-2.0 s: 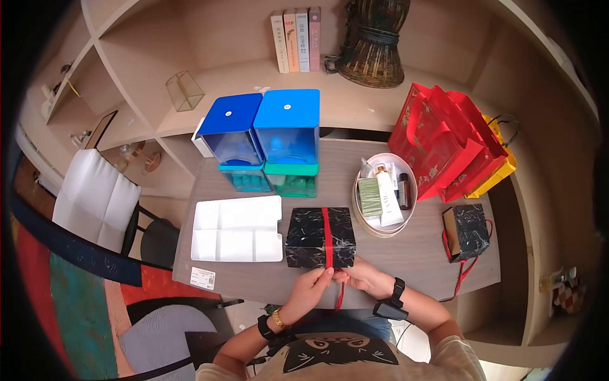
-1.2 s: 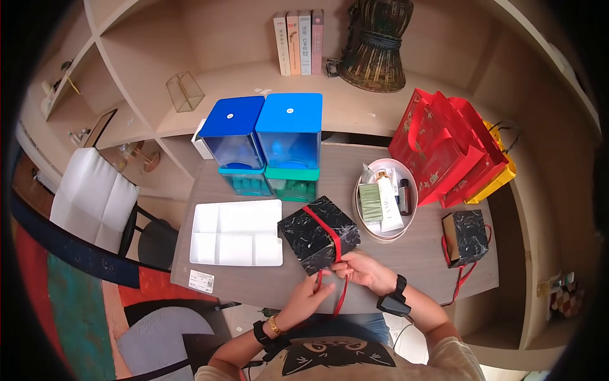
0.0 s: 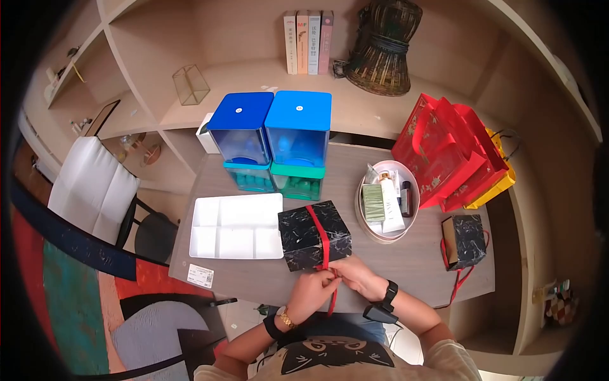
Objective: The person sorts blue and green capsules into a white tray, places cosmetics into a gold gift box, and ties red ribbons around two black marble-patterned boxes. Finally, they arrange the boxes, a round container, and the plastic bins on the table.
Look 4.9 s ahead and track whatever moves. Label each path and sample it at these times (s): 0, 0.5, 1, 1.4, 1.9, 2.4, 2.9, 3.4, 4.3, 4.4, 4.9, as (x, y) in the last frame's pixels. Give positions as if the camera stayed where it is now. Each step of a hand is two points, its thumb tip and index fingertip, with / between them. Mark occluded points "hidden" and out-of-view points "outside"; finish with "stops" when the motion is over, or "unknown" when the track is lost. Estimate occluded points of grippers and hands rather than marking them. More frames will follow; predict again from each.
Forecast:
black marble-patterned box: (314, 235) (315, 235) (317, 241) (330, 273) (335, 268) (337, 268) (337, 276) (344, 294) (344, 300) stops
red ribbon: (323, 235) (323, 234) (323, 239) (333, 273) (339, 269) (337, 268) (344, 276) (355, 291) (347, 296) (346, 294) (329, 281)
left hand: (340, 281)/(333, 280) (288, 263)/(293, 273) (293, 254)/(295, 279) (313, 298)/(306, 290) (306, 264)/(296, 264) (327, 278)/(306, 258) (315, 292)/(305, 258) (317, 310)/(322, 277) (310, 293)/(327, 278) (317, 284)/(333, 278) (330, 249)/(333, 247)
right hand: (323, 262)/(318, 253) (324, 259)/(326, 253) (365, 241)/(344, 252) (363, 268)/(363, 282) (357, 274)/(374, 277) (355, 281)/(372, 267) (357, 293)/(375, 273) (369, 270)/(367, 272) (337, 270)/(337, 265) (337, 270)/(337, 264) (349, 262)/(347, 252)

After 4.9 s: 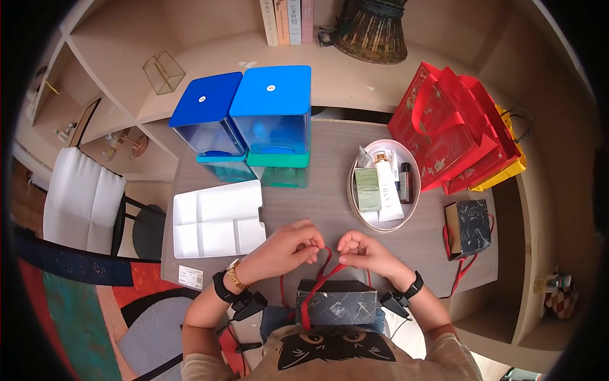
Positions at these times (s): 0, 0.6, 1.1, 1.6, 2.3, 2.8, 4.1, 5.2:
black marble-patterned box: (337, 301) (337, 301) (337, 301) (337, 301) (338, 299) (335, 300) (337, 307) (327, 269)
red ribbon: (318, 284) (311, 285) (314, 279) (318, 275) (335, 272) (344, 271) (328, 286) (317, 270)
left hand: (317, 250)/(321, 247) (329, 272)/(333, 252) (326, 265)/(320, 261) (326, 259)/(321, 251) (321, 322)/(335, 279) (319, 316)/(331, 275) (293, 319)/(296, 277) (309, 250)/(302, 240)
right hand: (340, 261)/(338, 250) (336, 260)/(330, 244) (333, 258)/(329, 255) (334, 259)/(335, 251) (373, 256)/(374, 243) (470, 274)/(475, 260) (372, 309)/(358, 273) (353, 272)/(358, 246)

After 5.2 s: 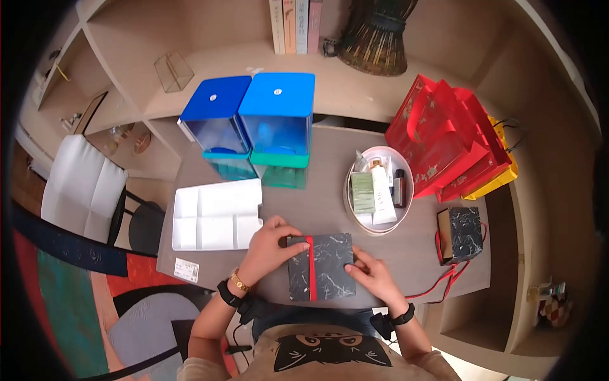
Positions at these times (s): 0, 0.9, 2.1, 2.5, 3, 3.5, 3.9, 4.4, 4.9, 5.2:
left hand: (305, 246)/(299, 236) (235, 286)/(240, 275) (329, 241)/(348, 232) (309, 256)/(325, 250) (229, 271)/(228, 260) (279, 268)/(276, 245) (270, 263)/(268, 261) (323, 273)/(302, 262) (314, 270)/(301, 267) (285, 267)/(274, 267)
right hand: (347, 270)/(352, 245) (400, 289)/(384, 290) (336, 268)/(324, 262) (341, 265)/(324, 257) (409, 265)/(399, 256) (361, 264)/(362, 254) (360, 301)/(349, 295) (328, 266)/(326, 251) (326, 272)/(327, 264) (350, 267)/(355, 263)

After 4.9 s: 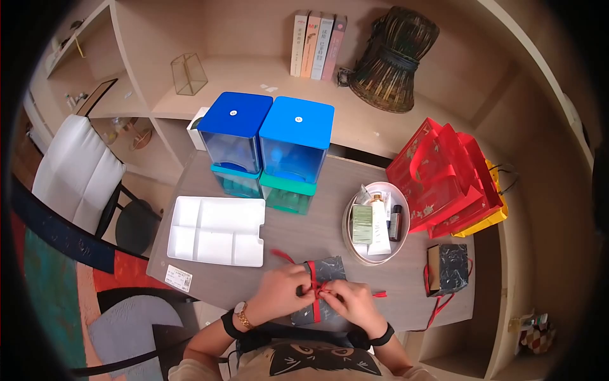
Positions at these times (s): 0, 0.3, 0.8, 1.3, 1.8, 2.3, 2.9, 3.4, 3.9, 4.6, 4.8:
black marble-patterned box: (319, 290) (319, 290) (317, 290) (320, 275) (303, 242) (297, 238) stops
red ribbon: (317, 288) (314, 289) (316, 288) (316, 274) (301, 239) (298, 234) stops
left hand: (312, 293)/(300, 290) (284, 288)/(273, 287) (295, 315)/(284, 285) (311, 308)/(296, 256) (310, 274)/(301, 242) (308, 275)/(304, 249) (343, 326)/(352, 326) (350, 314)/(358, 315) (350, 309)/(357, 312) (345, 313)/(356, 314) (346, 314)/(356, 313)
right hand: (324, 296)/(325, 289) (346, 292)/(350, 290) (343, 309)/(347, 280) (332, 311)/(358, 265) (315, 272)/(338, 241) (318, 276)/(330, 245) (319, 309)/(299, 295) (317, 291)/(296, 286) (323, 274)/(304, 283) stops

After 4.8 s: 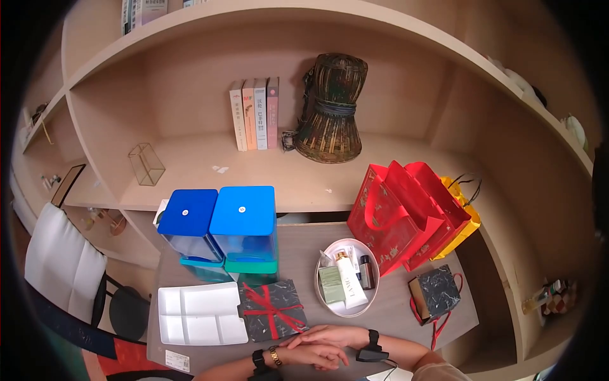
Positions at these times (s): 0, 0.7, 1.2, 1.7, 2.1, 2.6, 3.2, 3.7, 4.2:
black marble-patterned box: (435, 292) (435, 292) (404, 321) (369, 349) (369, 341) (337, 348) (254, 352) (266, 359) (307, 357)
red ribbon: (437, 328) (437, 328) (442, 302) (416, 309) (412, 307) (388, 330) (461, 301) (499, 266) (371, 323)
left hand: (337, 367)/(349, 363) (339, 360)/(348, 359) (344, 356)/(353, 346) outside/(382, 355) (366, 374)/(375, 350) (311, 368)/(314, 338) (200, 361)/(228, 342) (212, 366)/(241, 350) (257, 362)/(291, 351)
right hand: (303, 339)/(289, 350) (456, 274)/(462, 267) (418, 310)/(422, 309) (383, 338)/(390, 332) (407, 337)/(395, 334) (366, 365)/(369, 350) (477, 268)/(462, 286) (543, 167)/(527, 152) (378, 327)/(366, 331)

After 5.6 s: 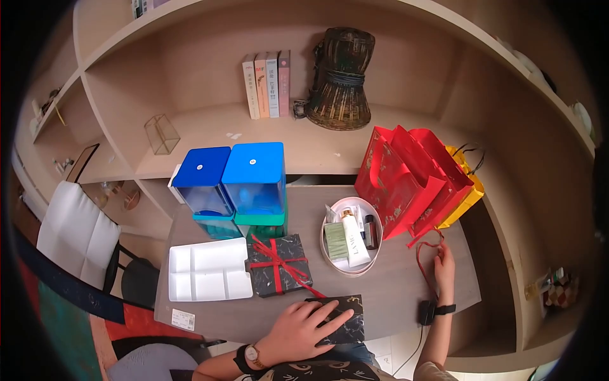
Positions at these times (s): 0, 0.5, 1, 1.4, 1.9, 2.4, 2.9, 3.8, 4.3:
black marble-patterned box: (335, 320) (347, 324) (344, 316) (343, 309) (344, 314) (352, 304) (351, 318) (344, 316) (354, 310)
red ribbon: (421, 255) (423, 271) stops
left hand: (331, 343)/(347, 311) (330, 342)/(341, 312) (326, 331)/(312, 303) (325, 330)/(312, 313) (331, 343)/(329, 312) (316, 339)/(315, 332) (314, 313)/(308, 308) (362, 336)/(360, 324) (327, 328)/(324, 323)
right hand: (437, 257)/(442, 243) (390, 301)/(389, 295) (370, 314)/(374, 305) (370, 308)/(376, 303) (382, 323)/(374, 311) (391, 293)/(400, 301) (384, 315)/(383, 305) (380, 308)/(380, 297) (390, 299)/(390, 294)

